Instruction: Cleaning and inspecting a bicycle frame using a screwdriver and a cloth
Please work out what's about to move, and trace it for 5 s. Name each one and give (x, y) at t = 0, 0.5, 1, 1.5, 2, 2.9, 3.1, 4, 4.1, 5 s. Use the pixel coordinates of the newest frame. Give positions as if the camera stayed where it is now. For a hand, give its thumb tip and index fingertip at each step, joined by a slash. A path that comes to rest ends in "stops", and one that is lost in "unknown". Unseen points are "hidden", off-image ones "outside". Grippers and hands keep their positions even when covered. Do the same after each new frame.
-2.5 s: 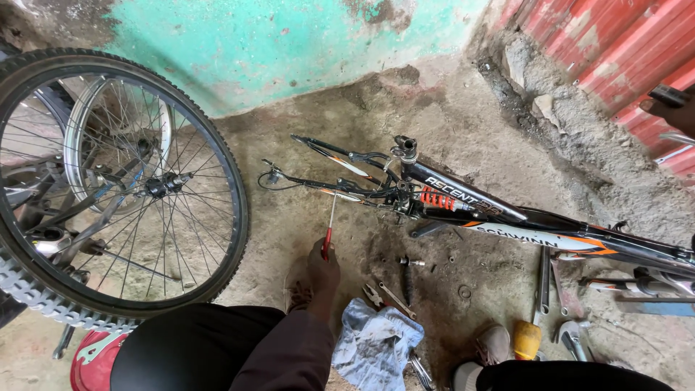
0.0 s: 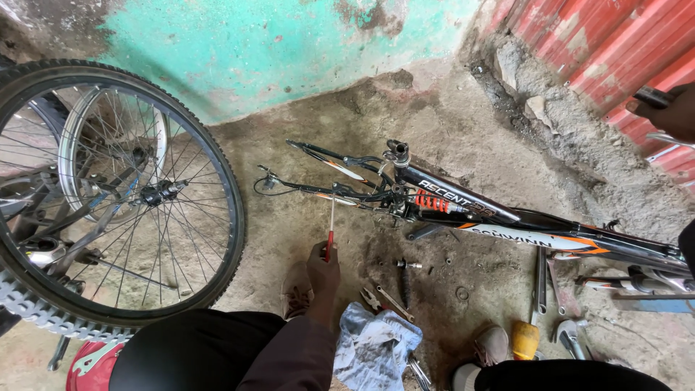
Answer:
red-handled screwdriver: (331, 232) (330, 229) (333, 228) (331, 228) (332, 229) (333, 228) (331, 227) (317, 227) (319, 219) (586, 93)
black and orange Schwinn bicycle frame: (474, 219) (474, 217) (476, 218) (476, 218) (476, 219) (474, 218) (472, 221) (469, 221) (472, 221) (491, 220)
left hand: (333, 248)/(329, 247) (333, 245)/(326, 251) (329, 242)/(332, 247) (331, 243)/(328, 249) (336, 245)/(329, 250) (331, 244)/(337, 250) (335, 242)/(335, 247) (326, 242)/(326, 250) (331, 231)/(330, 239) (599, 96)/(594, 90)
right hand: (634, 107)/(653, 114) (635, 111)/(660, 120) (636, 114)/(664, 127) (637, 118)/(670, 125) (637, 119)/(670, 124) (636, 117)/(670, 126) (630, 122)/(665, 128) (621, 124)/(670, 145) (631, 122)/(675, 137) (620, 132)/(629, 112)

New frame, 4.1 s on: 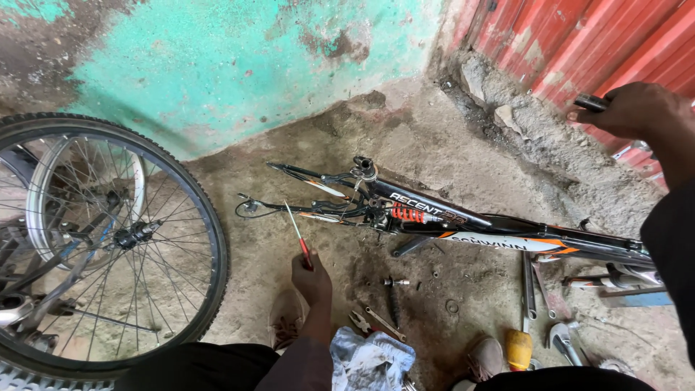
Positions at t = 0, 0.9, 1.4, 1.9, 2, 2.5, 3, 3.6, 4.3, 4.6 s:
red-handled screwdriver: (301, 240) (529, 96) (536, 110) (491, 132) (439, 136) (367, 134) (365, 124) (359, 168) (355, 175) (351, 191)
black and orange Schwinn bicycle frame: (451, 225) (463, 222) (448, 230) (432, 231) (436, 230) (416, 220) (425, 222) (451, 225) (450, 261) (452, 271)
left hand: (314, 250)/(314, 258) (540, 98)/(535, 92) (367, 224)/(355, 217) (379, 187)/(380, 198) (380, 188)/(383, 202) (385, 190)/(388, 201) (365, 212)/(374, 194) (333, 192)/(333, 192) (405, 202)/(401, 197) (396, 190)/(393, 195)
right hand: (578, 117)/(620, 126) (564, 128)/(570, 109) (581, 144)/(588, 130) (515, 163)/(529, 130) (464, 165)/(473, 131) (376, 119)/(380, 127) (372, 118)/(370, 109) (389, 166)/(374, 162) (370, 184)/(363, 176) (363, 203)/(357, 194)

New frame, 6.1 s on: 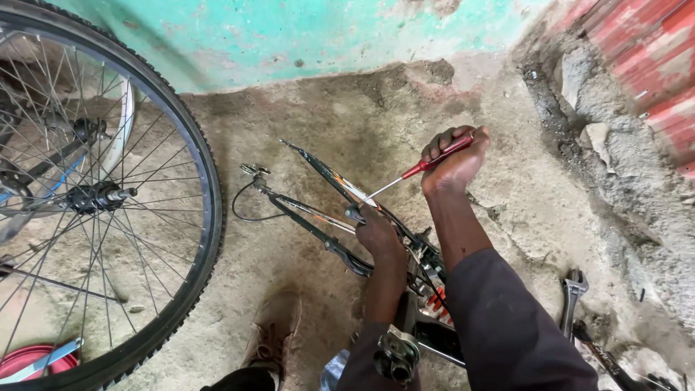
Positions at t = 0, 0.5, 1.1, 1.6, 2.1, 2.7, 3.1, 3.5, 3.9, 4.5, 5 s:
red-handled screwdriver: (416, 169) (410, 167) (413, 171) (411, 170) (409, 171) (401, 165) (400, 167) (395, 164) (393, 173) (395, 177) (397, 185)
black and orange Schwinn bicycle frame: (445, 331) (445, 327) (444, 330) (444, 328) (444, 329) (457, 334) (463, 337) (477, 337) (477, 342) stops
left hand: (366, 205)/(380, 214) (365, 206)/(377, 216) (364, 204)/(379, 215) (365, 205)/(379, 217) (363, 205)/(377, 216) (357, 207)/(373, 216) (357, 206)/(373, 214) (359, 208)/(370, 214) (356, 207)/(373, 218) stops
right hand: (487, 126)/(462, 132) (479, 124)/(458, 130) (483, 129)/(460, 131) (479, 132)/(456, 131) (478, 128)/(454, 129) (447, 108)/(447, 108) (444, 113)/(429, 116) (414, 145)/(414, 134) (412, 147)/(417, 146) (421, 158)/(423, 153) (427, 166)/(424, 166)

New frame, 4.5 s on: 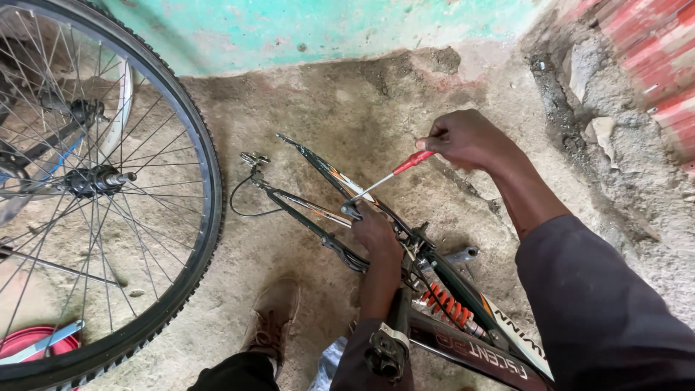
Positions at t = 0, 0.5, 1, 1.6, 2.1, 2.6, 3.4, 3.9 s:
red-handled screwdriver: (402, 167) (403, 176) (456, 175) outside outside (625, 298) (477, 343) (456, 352)
black and orange Schwinn bicycle frame: (478, 339) (478, 342) (470, 328) (486, 343) (503, 362) outside (518, 315) (567, 343)
left hand: (359, 205)/(375, 214) (358, 203)/(374, 214) (380, 217)/(362, 198) (369, 209)/(347, 197) (356, 197)/(359, 200) (420, 234)/(444, 218) (477, 290)/(481, 251) (482, 272)/(498, 241)
right hand: (430, 150)/(433, 145) (436, 160)/(434, 159) (520, 218)/(514, 208) outside outside outside outside outside

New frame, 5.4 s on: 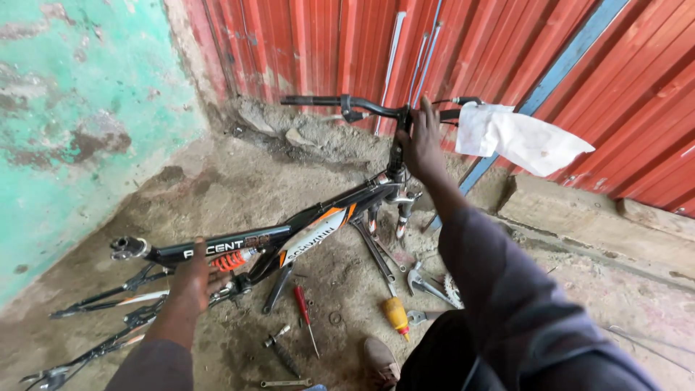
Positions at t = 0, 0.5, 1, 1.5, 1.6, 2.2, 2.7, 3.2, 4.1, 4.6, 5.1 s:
black and orange Schwinn bicycle frame: (285, 239) (285, 236) (285, 243) (281, 225) (278, 221) (275, 222) (278, 214) (280, 222) (274, 226) stops
white cloth: (519, 139) (519, 139) (519, 139) (519, 139) (519, 139) (519, 139) (489, 212) (518, 186) (515, 171) (516, 166) (512, 163)
left hand: (196, 240)/(213, 257) (177, 240)/(189, 250) (177, 256)/(184, 260) (164, 244)/(169, 247) (163, 241)/(168, 243) (172, 225)/(184, 229) (174, 224)/(184, 228) (174, 231)/(181, 234) (171, 227)/(185, 232) (176, 227)/(186, 235) (167, 229)/(172, 232)
right hand: (400, 131)/(409, 111) (403, 138)/(388, 147) (397, 137)/(389, 145) (411, 124)/(396, 123) (411, 125)/(396, 124) (375, 132)/(382, 124) (418, 139)/(432, 127) (443, 125)/(446, 116) (441, 128)/(449, 108) (442, 129)/(451, 110) (437, 131)/(455, 107)

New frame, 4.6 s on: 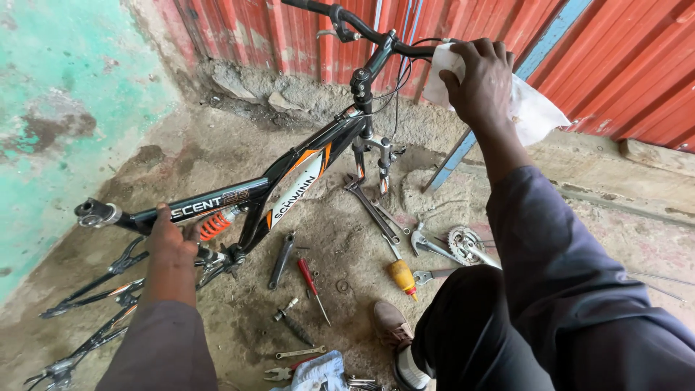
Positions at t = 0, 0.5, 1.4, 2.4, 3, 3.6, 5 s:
black and orange Schwinn bicycle frame: (266, 193) (264, 193) (250, 196) (247, 218) (233, 214) (264, 212) (298, 181)
white cloth: (527, 109) (522, 107) (471, 93) stops
large adjustable wrench: (374, 211) (374, 211) (374, 211) (353, 230) (355, 241) stops
yellow bottle with red nozzle: (403, 276) (403, 276) (403, 276) (403, 276) (403, 276) (403, 276) (523, 320)
left hand: (158, 205)/(171, 213) (147, 209)/(154, 212) (128, 201)/(95, 197) (37, 281)/(41, 259) (38, 220)/(38, 223) (185, 223)/(162, 213) (353, 260)/(348, 246)
right hand: (445, 71)/(456, 46) (439, 74)/(460, 42) (372, 158)/(369, 158) (372, 253)/(371, 242) (338, 215)/(325, 197) (390, 237)/(389, 234) (514, 308)/(533, 300)

